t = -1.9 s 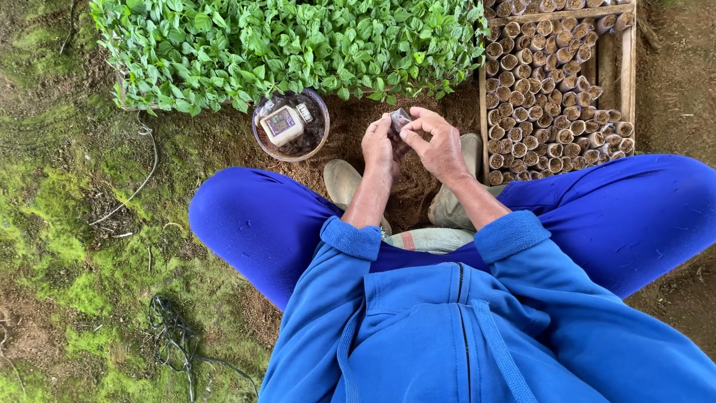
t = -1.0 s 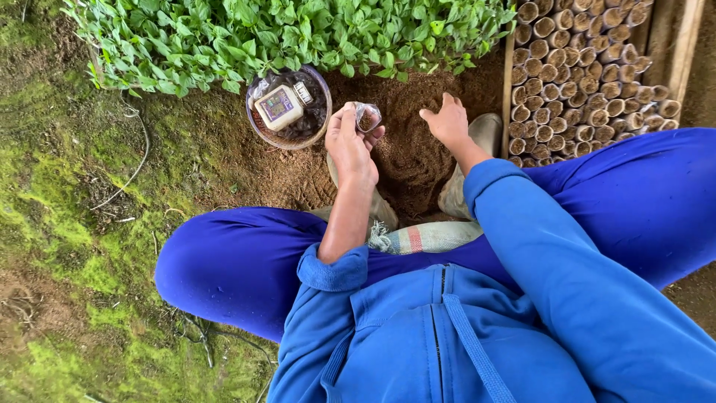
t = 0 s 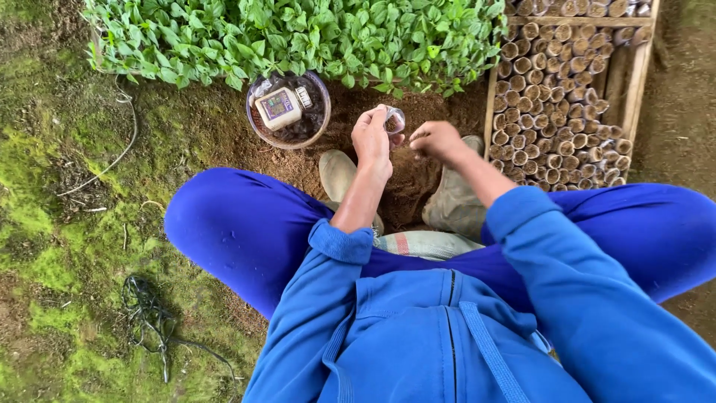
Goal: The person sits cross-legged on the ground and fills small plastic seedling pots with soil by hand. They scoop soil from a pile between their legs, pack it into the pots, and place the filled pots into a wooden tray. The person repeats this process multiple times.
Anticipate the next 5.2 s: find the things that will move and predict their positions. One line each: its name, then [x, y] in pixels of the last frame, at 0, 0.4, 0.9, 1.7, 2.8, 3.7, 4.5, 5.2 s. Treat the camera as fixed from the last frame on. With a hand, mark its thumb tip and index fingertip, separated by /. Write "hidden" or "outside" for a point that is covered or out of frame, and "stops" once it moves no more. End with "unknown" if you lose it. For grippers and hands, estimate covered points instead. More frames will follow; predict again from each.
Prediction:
small clear plastic seedling pot: [394, 121] [399, 125] [402, 126] [403, 128] [404, 135] [406, 128] stops
left hand: [380, 106]/[385, 111] [385, 111]/[390, 117] [389, 114]/[393, 120] [390, 115]/[395, 122] [388, 111]/[401, 114] [391, 111]/[401, 114] [386, 111]/[397, 112] [384, 107]/[393, 112]
right hand: [408, 152]/[409, 143] [435, 120]/[430, 111] [430, 134]/[418, 117] [437, 142]/[413, 126] [425, 149]/[404, 127] [420, 133]/[416, 127] [435, 116]/[431, 112] [398, 172]/[401, 167]

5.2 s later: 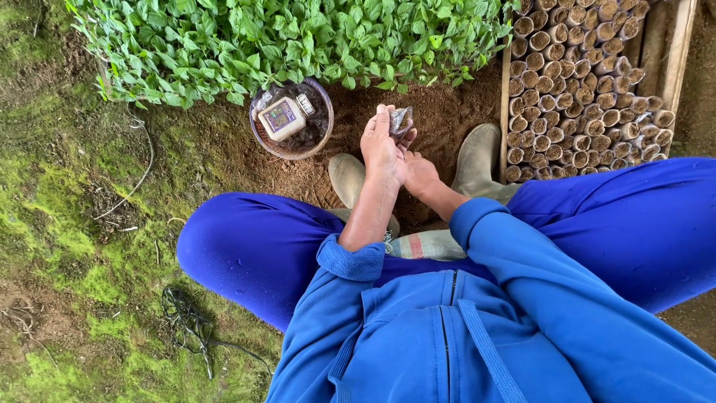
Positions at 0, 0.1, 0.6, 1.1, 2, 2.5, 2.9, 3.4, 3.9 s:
small clear plastic seedling pot: [401, 121] [402, 120] [402, 124] [403, 129] [404, 136] [406, 136] [406, 134] [406, 130] [412, 129]
left hand: [378, 106]/[389, 109] [379, 104]/[392, 109] [379, 104]/[390, 113] [384, 109]/[394, 120] [386, 110]/[397, 118] [385, 111]/[398, 117] [385, 110]/[399, 113] [385, 109]/[403, 109] [390, 106]/[411, 105]
right hand: [403, 167]/[405, 162] [409, 165]/[411, 164] [436, 128]/[434, 120] [429, 142]/[413, 129] [429, 155]/[403, 146] [431, 150]/[407, 143] [436, 144]/[409, 134] [431, 147]/[407, 133] [428, 134]/[424, 111]

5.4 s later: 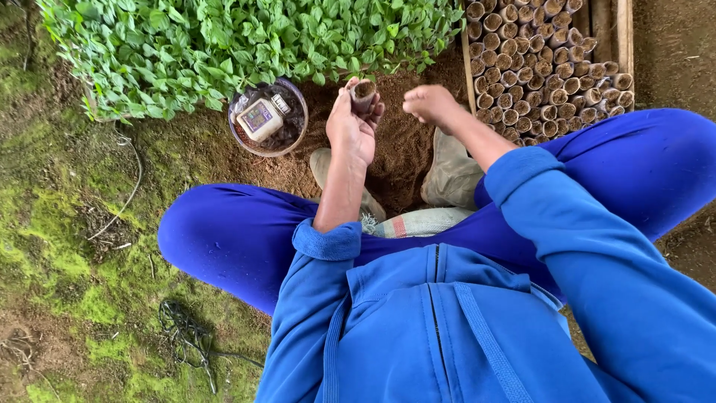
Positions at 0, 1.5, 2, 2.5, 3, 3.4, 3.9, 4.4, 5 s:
small clear plastic seedling pot: [362, 96] [379, 119] [379, 119] [384, 120] [383, 123] [388, 124] [388, 120] [389, 120] [370, 93]
left hand: [339, 92]/[352, 82] [368, 97]/[379, 97] [367, 101]/[378, 102] [371, 102]/[385, 103] [369, 103]/[386, 97] [371, 105]/[387, 98] [371, 105]/[382, 93] [377, 102]/[381, 86] [349, 84]/[365, 83]
right hand: [402, 105]/[402, 101] [395, 116]/[380, 114] [391, 119]/[379, 108] [384, 120]/[380, 108] [377, 128]/[377, 110] [378, 128]/[378, 112] [387, 106]/[385, 106] [383, 119]/[382, 99] [387, 130]/[390, 118]

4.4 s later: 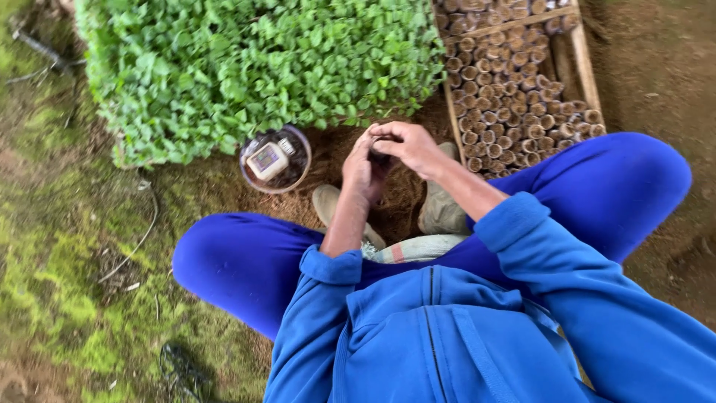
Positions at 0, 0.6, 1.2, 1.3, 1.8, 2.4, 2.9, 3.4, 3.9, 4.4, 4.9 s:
small clear plastic seedling pot: [380, 150] [363, 130] [379, 131] [386, 130] [387, 150] [394, 155] [393, 159] [394, 155] [385, 150] [389, 149] [391, 152]
left hand: [369, 136]/[373, 124] [345, 123]/[359, 122] [365, 115]/[377, 116] [370, 115]/[385, 114] [373, 133]/[384, 136] [382, 136]/[393, 139] [384, 139]/[395, 142] [381, 135]/[394, 142] [364, 135]/[377, 134] [369, 136]/[382, 136] [376, 141]/[381, 143]
right hand: [373, 147]/[372, 132] [383, 164]/[386, 154] [397, 208]/[397, 208] [401, 206]/[400, 202] [409, 143]/[406, 132] [394, 147]/[393, 139] [385, 151]/[387, 143] [390, 139]/[390, 136] [376, 156]/[391, 130] [396, 162]/[396, 141] [395, 163]/[396, 150]

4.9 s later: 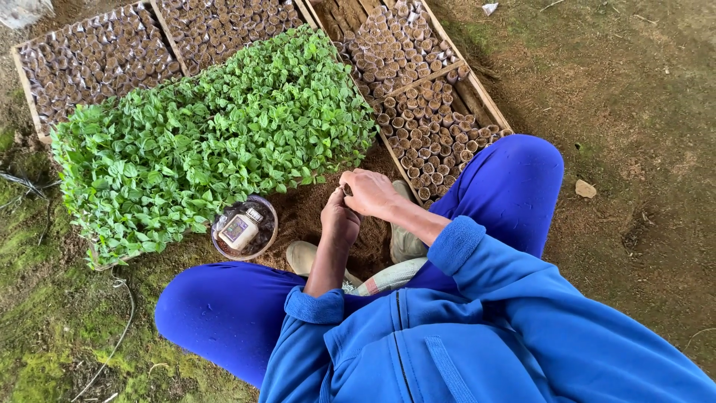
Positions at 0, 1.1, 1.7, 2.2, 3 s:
small clear plastic seedling pot: [348, 193] [458, 79] [483, 143] [462, 161] [460, 164]
left hand: [336, 188]/[340, 188] [460, 179]/[435, 140] [476, 215]/[463, 184] [429, 242]/[434, 218] [436, 254]/[438, 222]
right hand: [350, 199]/[348, 189] [450, 87]/[455, 75] [478, 145]/[482, 138] [464, 163]/[460, 157] [457, 167]/[458, 158]

